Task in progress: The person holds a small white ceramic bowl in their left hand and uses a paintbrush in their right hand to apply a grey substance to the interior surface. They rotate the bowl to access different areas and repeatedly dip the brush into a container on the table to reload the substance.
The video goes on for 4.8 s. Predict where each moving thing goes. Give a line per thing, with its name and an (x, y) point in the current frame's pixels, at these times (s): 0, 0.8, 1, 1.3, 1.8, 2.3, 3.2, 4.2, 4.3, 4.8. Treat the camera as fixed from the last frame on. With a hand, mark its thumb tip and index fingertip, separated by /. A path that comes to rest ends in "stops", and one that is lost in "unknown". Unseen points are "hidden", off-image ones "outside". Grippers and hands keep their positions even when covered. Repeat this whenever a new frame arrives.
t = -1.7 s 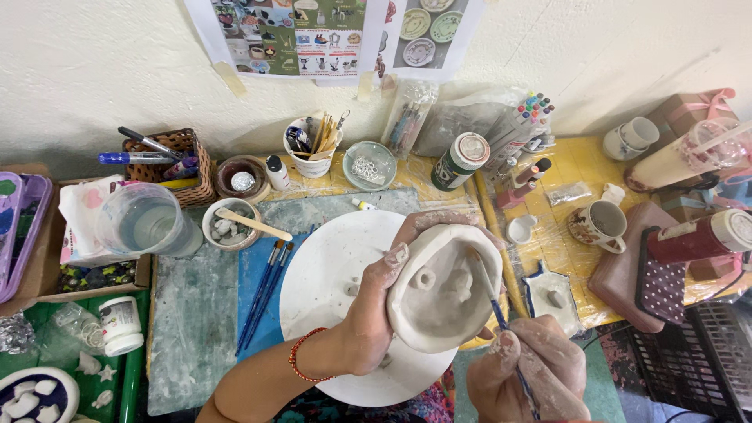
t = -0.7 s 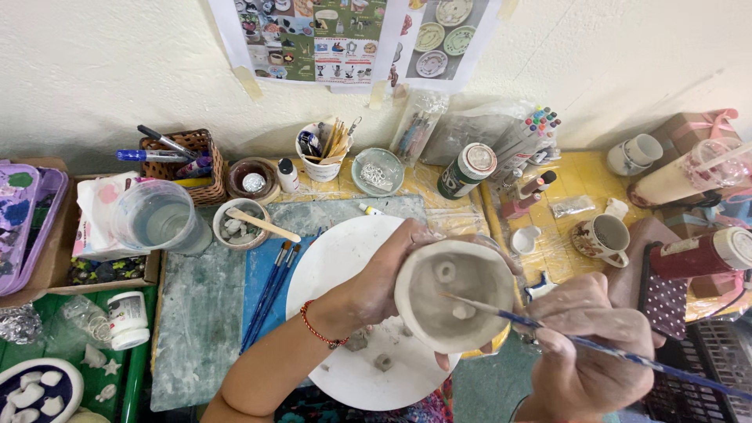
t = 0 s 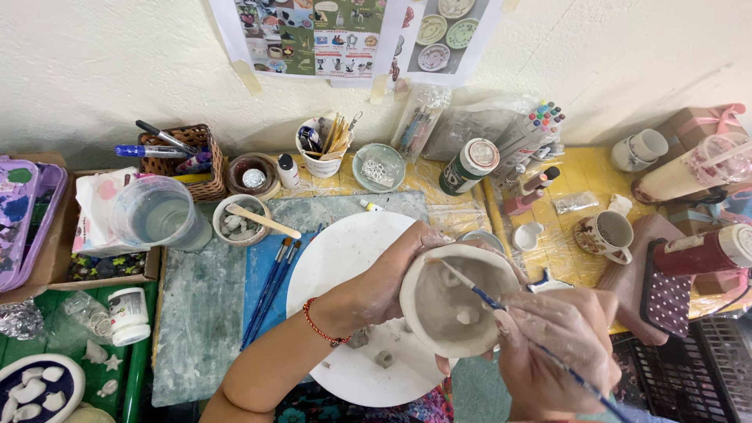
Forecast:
small white clay bowl: (459, 300) (469, 282) (472, 286) (472, 283) (469, 279) (467, 275) (466, 270) (461, 259) stops
blue-handled paintbrush: (529, 335) (551, 395) (507, 402) (483, 398) (481, 398) (485, 396) (544, 369) (560, 320) (540, 345) (505, 373)
left hand: (434, 231)/(485, 255) (469, 251)/(508, 254) (471, 254)/(508, 258) (472, 254)/(508, 256) (466, 249)/(502, 252) (460, 245)/(497, 244) (452, 240)/(494, 240) (447, 225)/(491, 221) (447, 226)/(490, 223) (450, 230)/(489, 229)
right hand: (493, 302)/(521, 312) (528, 371)/(519, 375) (479, 362)/(490, 370) (454, 362)/(467, 363) (454, 370)/(470, 371) (461, 362)/(473, 368) (518, 349)/(519, 352) (545, 312)/(540, 311) (530, 337)/(525, 336) (482, 353)/(485, 354)

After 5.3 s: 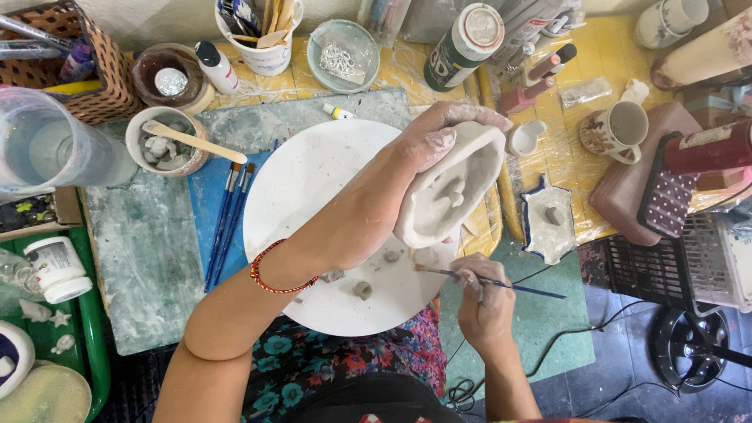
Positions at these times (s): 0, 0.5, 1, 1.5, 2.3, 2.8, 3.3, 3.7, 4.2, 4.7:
small white clay bowl: (452, 186) (452, 184) (450, 186) (442, 185) (447, 255) (446, 250) (445, 249) (445, 247) (445, 237) (442, 236)
blue-handled paintbrush: (489, 282) (477, 296) (477, 296) (543, 274) (581, 321) (572, 304) (565, 310) (551, 312) (465, 304) (495, 316)
left hand: (434, 139)/(490, 135) (434, 135)/(492, 138) (435, 138)/(491, 137) (411, 127)/(503, 122) (431, 147)/(482, 203) (430, 142)/(486, 196) (427, 140)/(477, 190) (428, 139)/(481, 190) (420, 141)/(478, 166) (414, 137)/(474, 163)
right hand: (466, 269)/(465, 269) (448, 274)/(463, 279) (448, 275)/(457, 280) (552, 266)/(537, 274) (539, 300)/(561, 285) (526, 264)/(547, 262) (520, 270)/(549, 269) (515, 268)/(545, 275) (443, 293)/(485, 318) (481, 313)/(515, 321)

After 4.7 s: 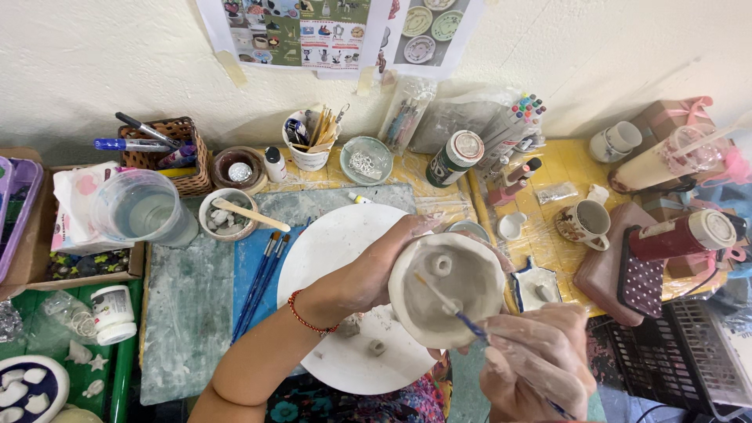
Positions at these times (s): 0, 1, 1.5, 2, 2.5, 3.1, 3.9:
small white clay bowl: (447, 290) (447, 278) (442, 214) (456, 243) (459, 246) (324, 352) (345, 386)
blue-handled paintbrush: (488, 341) (476, 355) (588, 332) (562, 305) (562, 320) (494, 395) (418, 349)
left hand: (424, 217)/(468, 237) (435, 218)/(495, 242) (428, 220)/(432, 157) (490, 309)/(424, 197) (502, 301)/(444, 195) (336, 377)/(324, 299) outside/(337, 340)
right hand: (477, 341)/(502, 342) (466, 356)/(487, 351) (616, 368)/(590, 339) (575, 327)/(552, 306) (593, 360)/(541, 316) (495, 367)/(482, 332) (404, 328)/(405, 317)

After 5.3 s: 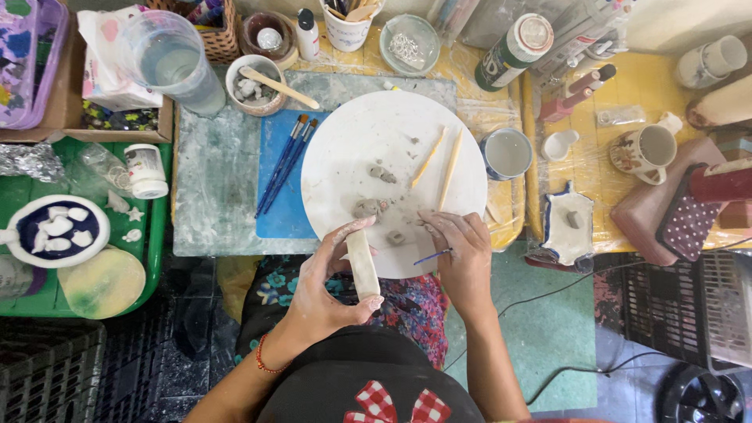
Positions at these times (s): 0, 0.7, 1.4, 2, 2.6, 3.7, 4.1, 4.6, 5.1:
small white clay bowl: (363, 266) (363, 267) (370, 267) (373, 266) (375, 268) stops
blue-handled paintbrush: (439, 254) (477, 261) (484, 264) (468, 266) (514, 247) (527, 239) (525, 242) stops
left hand: (377, 300)/(364, 222) (378, 302)/(366, 224) (385, 302)/(372, 225) (387, 301)/(374, 225) (388, 301)/(378, 227) stops
right hand: (429, 231)/(424, 216) (453, 235)/(461, 218) (463, 232)/(468, 220) (465, 247)/(460, 227) (510, 236)/(499, 218) (557, 219)/(518, 236) (545, 219)/(513, 234) stops

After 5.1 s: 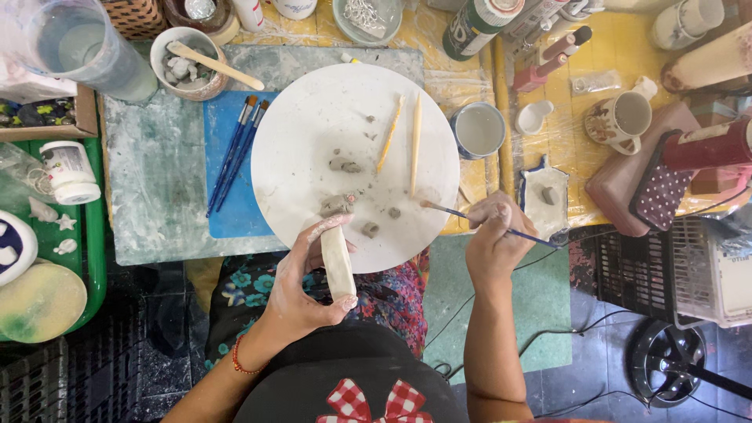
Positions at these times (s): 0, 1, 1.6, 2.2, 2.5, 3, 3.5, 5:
blue-handled paintbrush: (489, 224) (490, 223) (488, 231) (494, 234) (484, 233) stops
right hand: (505, 198)/(475, 213) (511, 206)/(481, 220) (506, 210)/(477, 219) (510, 221)/(478, 222) (503, 226)/(479, 225) (511, 224)/(482, 229) stops

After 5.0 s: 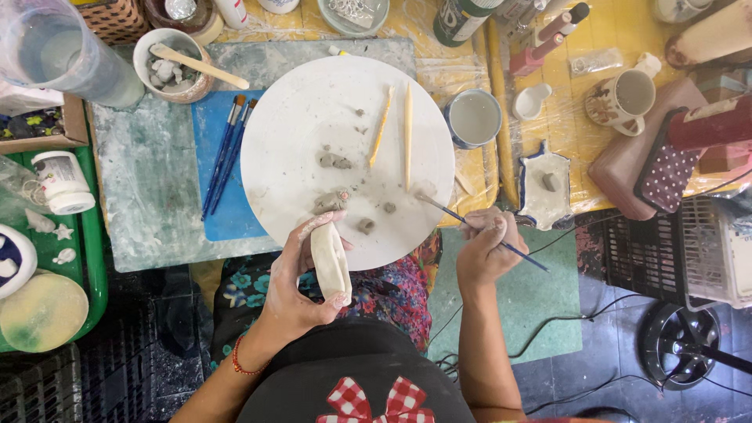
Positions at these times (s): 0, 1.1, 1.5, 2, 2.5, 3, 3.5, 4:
blue-handled paintbrush: (482, 231) (479, 239) (486, 240) (460, 251) (495, 246) (497, 210) (500, 224) (505, 221)
right hand: (506, 219)/(476, 224) (499, 225)/(472, 224) (509, 229)/(478, 231) (460, 238)/(453, 238) (521, 249)/(493, 235) (527, 192)/(493, 210) (534, 216)/(491, 221) (533, 204)/(493, 215)

